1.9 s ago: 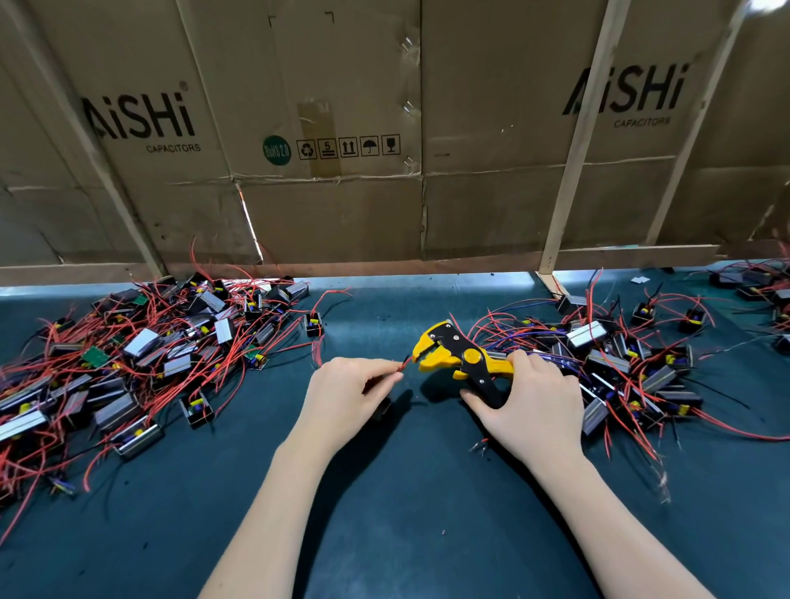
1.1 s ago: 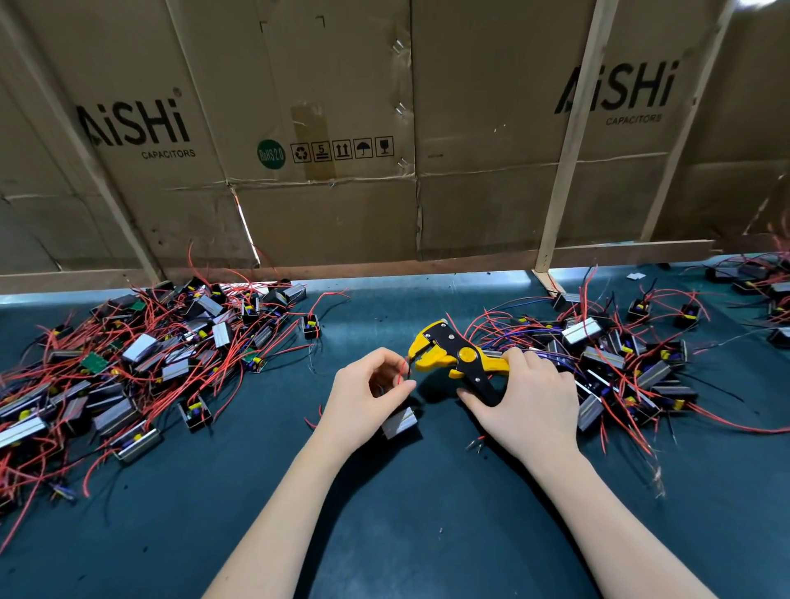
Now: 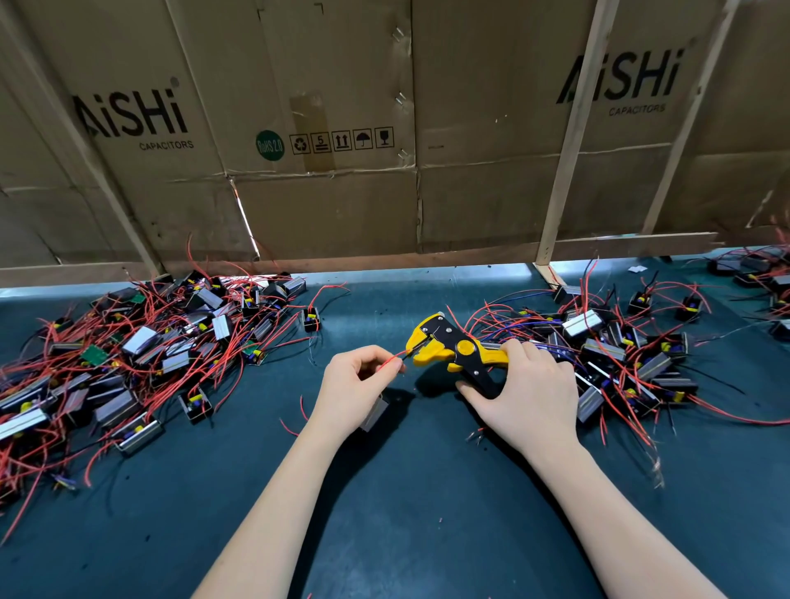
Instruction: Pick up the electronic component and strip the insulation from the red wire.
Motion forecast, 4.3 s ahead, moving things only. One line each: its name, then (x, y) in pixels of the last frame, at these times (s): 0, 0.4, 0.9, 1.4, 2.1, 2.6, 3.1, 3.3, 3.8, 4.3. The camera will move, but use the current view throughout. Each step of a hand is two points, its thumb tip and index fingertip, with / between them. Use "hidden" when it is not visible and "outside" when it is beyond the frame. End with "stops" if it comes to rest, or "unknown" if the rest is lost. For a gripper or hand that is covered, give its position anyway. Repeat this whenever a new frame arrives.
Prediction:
yellow and black wire stripper: (462, 351) (459, 352) (457, 351) (478, 334) (471, 340) (470, 344) (463, 343) (460, 343) (461, 344) (452, 356)
left hand: (398, 361)/(406, 372) (398, 367)/(402, 380) (398, 369)/(401, 379) (396, 360)/(401, 358) (390, 364)/(391, 368) (400, 360)/(401, 365) (399, 360)/(401, 366) (397, 361)/(399, 368) (398, 364)/(399, 370) (364, 321)/(368, 322)
right hand: (459, 382)/(504, 365) (459, 387)/(500, 371) (463, 389)/(498, 386) (475, 367)/(522, 354) (473, 376)/(518, 361) (473, 378)/(517, 364) (466, 376)/(506, 364) (464, 380)/(501, 370) (463, 376)/(504, 370) (455, 390)/(495, 365)

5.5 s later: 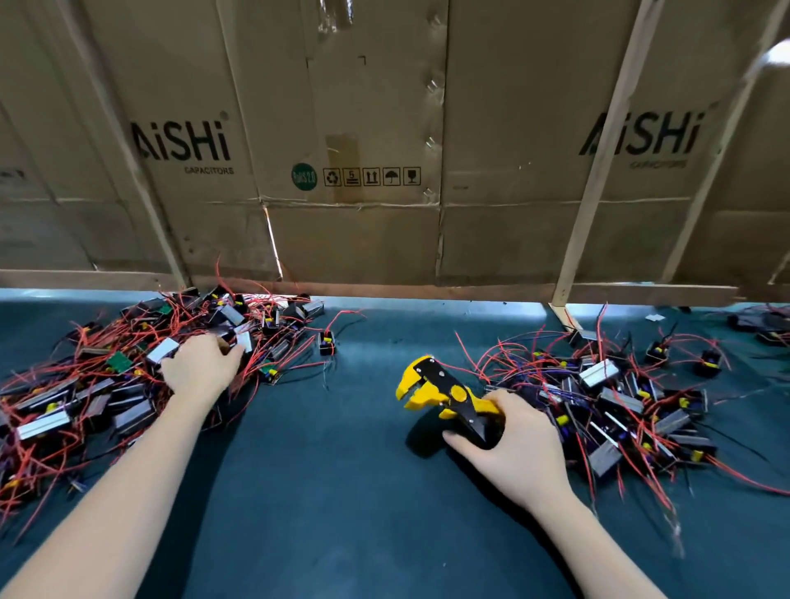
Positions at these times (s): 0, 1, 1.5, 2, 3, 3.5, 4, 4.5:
yellow and black wire stripper: (453, 396) (468, 379) (489, 368) (492, 368) (487, 371) (485, 372) (498, 360) (524, 355)
silver component with red wires: (243, 341) (246, 343) (247, 344) (221, 262) hidden hidden (369, 399) (334, 391)
silver component with red wires: hidden hidden hidden hidden hidden (243, 332) (380, 376) (359, 380)
left hand: (243, 344)/(225, 360) (271, 341)/(253, 332) (257, 358)/(251, 339) (229, 270)/(213, 256) (244, 346)/(226, 345) (253, 340)/(237, 331) (360, 381)/(364, 383) (334, 375)/(331, 337)
right hand: (447, 434)/(478, 417) (453, 416)/(484, 406) (467, 403)/(497, 399) (470, 404)/(499, 400) (468, 405)/(499, 400) (465, 410)/(496, 401) (471, 394)/(492, 411) (497, 379)/(501, 399)

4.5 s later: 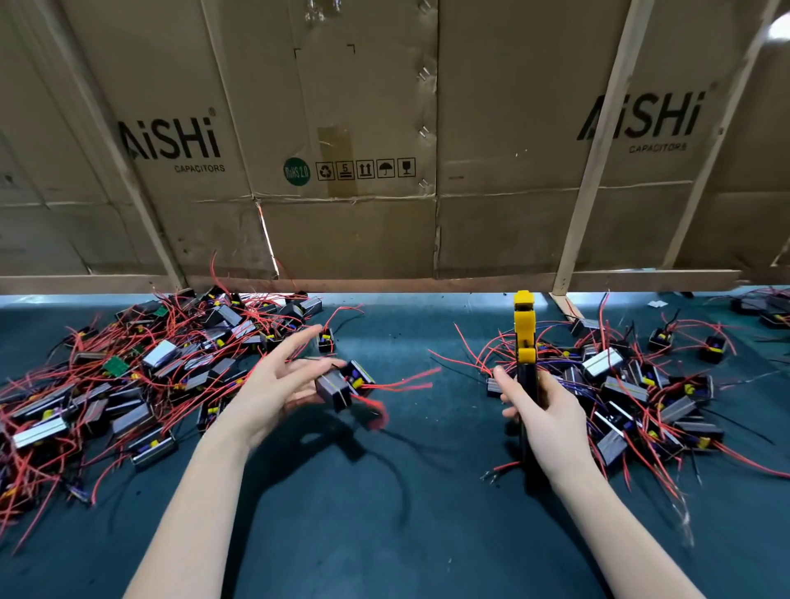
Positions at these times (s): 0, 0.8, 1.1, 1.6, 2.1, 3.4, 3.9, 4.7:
yellow and black wire stripper: (526, 346) (523, 348) (520, 349) (492, 365) (473, 382) (465, 385) stops
silver component with red wires: (333, 389) (333, 488) (332, 491) (408, 460) (412, 439) stops
silver component with red wires: (358, 377) (399, 392) stops
left hand: (333, 373)/(329, 334) (345, 396)/(349, 385) (359, 467)/(353, 457) (393, 443)/(396, 430) (406, 406)/(414, 405) (408, 416)/(397, 408) (404, 414)/(394, 404) (409, 421)/(396, 407)
right hand: (499, 372)/(504, 392) (498, 374)/(505, 394) (493, 373)/(503, 393) (471, 399)/(506, 406) (481, 424)/(517, 405) (468, 418)/(505, 404) (466, 413)/(499, 402) (475, 422)/(512, 406)

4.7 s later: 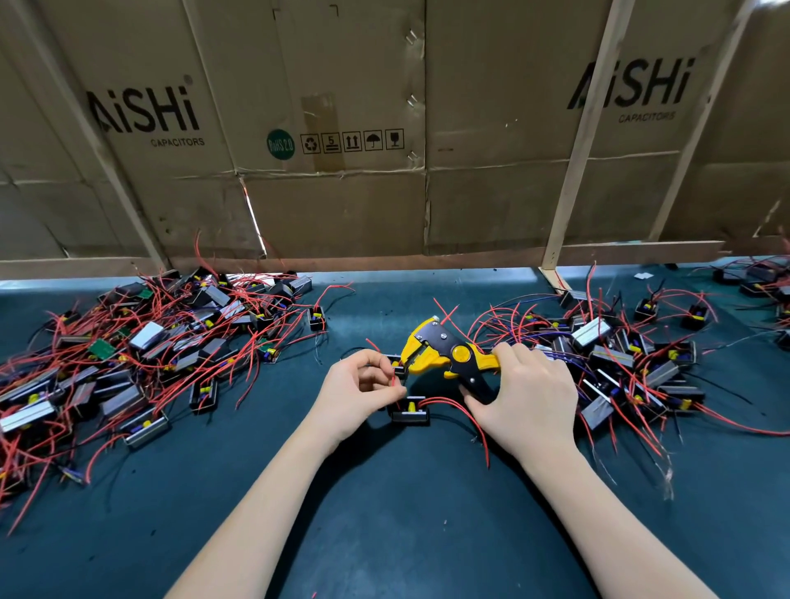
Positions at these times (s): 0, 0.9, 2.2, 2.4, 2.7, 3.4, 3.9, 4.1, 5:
yellow and black wire stripper: (457, 357) (460, 357) (453, 360) (452, 359) (452, 360) (460, 359) (464, 373) (474, 354) (478, 332)
silver component with red wires: (410, 411) (409, 414) (406, 414) (405, 415) (403, 417) (401, 421) (627, 287) hidden hidden
silver component with red wires: (394, 366) (394, 366) (394, 366) (394, 366) (394, 366) (394, 366) (394, 366) (396, 369) (406, 385)
left hand: (402, 393)/(389, 380) (400, 393)/(389, 379) (393, 382)/(395, 382) (390, 385)/(394, 384) (388, 387)/(393, 385) (404, 394)/(396, 395) (593, 322)/(591, 269) (479, 288)/(487, 264) (384, 345)/(396, 347)
right hand: (467, 392)/(503, 376) (466, 386)/(499, 378) (460, 390)/(493, 376) (459, 392)/(491, 379) (460, 393)/(491, 378) (466, 392)/(504, 370) (460, 399)/(497, 375) (465, 385)/(504, 368) (466, 363)/(484, 361)

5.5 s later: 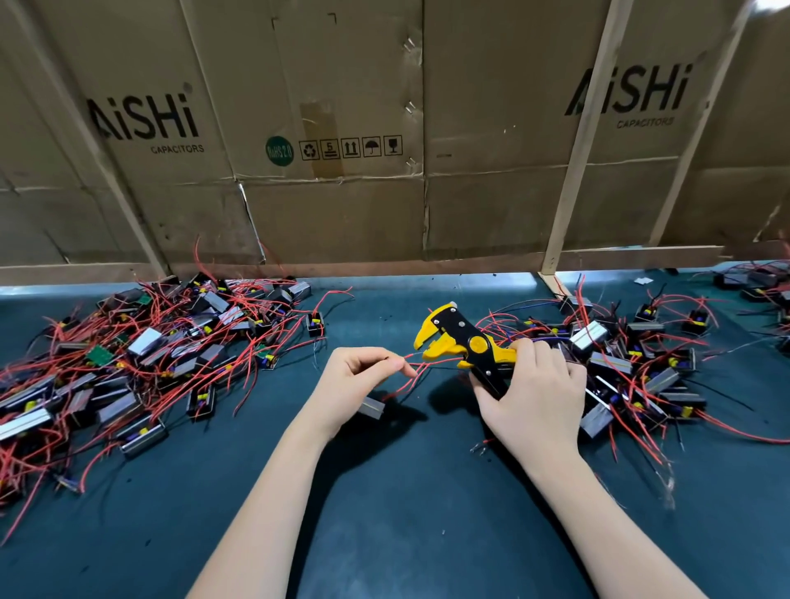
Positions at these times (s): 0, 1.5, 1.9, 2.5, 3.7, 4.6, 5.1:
silver component with red wires: (372, 408) (383, 414) (381, 414) (391, 416) (382, 420) (363, 416) (376, 412)
left hand: (401, 358)/(413, 376) (405, 360)/(417, 382) (402, 361)/(413, 384) (406, 362)/(414, 390) (416, 379)/(406, 389) (401, 365)/(408, 386) (407, 364)/(412, 383)
right hand: (477, 376)/(519, 363) (468, 385)/(510, 377) (468, 385)/(510, 377) (468, 387)/(509, 381) (478, 379)/(521, 369) (482, 364)/(526, 357) (468, 388)/(509, 376)

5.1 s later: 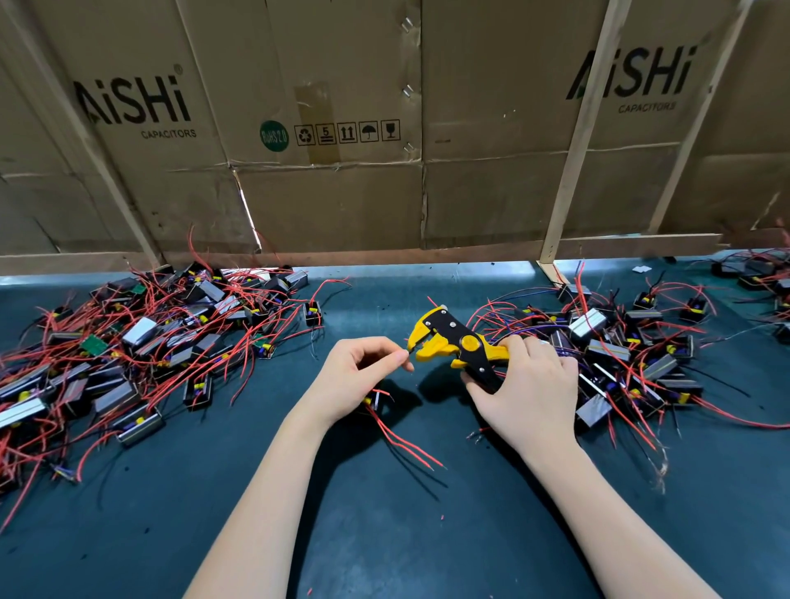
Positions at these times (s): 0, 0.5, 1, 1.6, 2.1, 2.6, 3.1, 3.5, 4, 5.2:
silver component with red wires: (374, 400) (371, 404) (371, 407) (367, 408) (367, 410) (340, 395) (613, 304) hidden hidden hidden
left hand: (406, 352)/(411, 370) (407, 358)/(410, 376) (406, 363)/(408, 382) (401, 374)/(397, 390) (400, 376)/(395, 392) (364, 337)/(363, 356) (550, 275)/(535, 228) (303, 324)/(294, 293) (217, 333)/(224, 329) (358, 369)/(360, 369)
right hand: (466, 376)/(508, 364) (461, 377)/(500, 373) (463, 379)/(500, 376) (467, 389)/(503, 376) (468, 389)/(502, 389) (472, 389)/(508, 372) (472, 397)/(508, 375) (468, 392)/(501, 368) (470, 400)/(500, 371) (472, 381)/(503, 357)

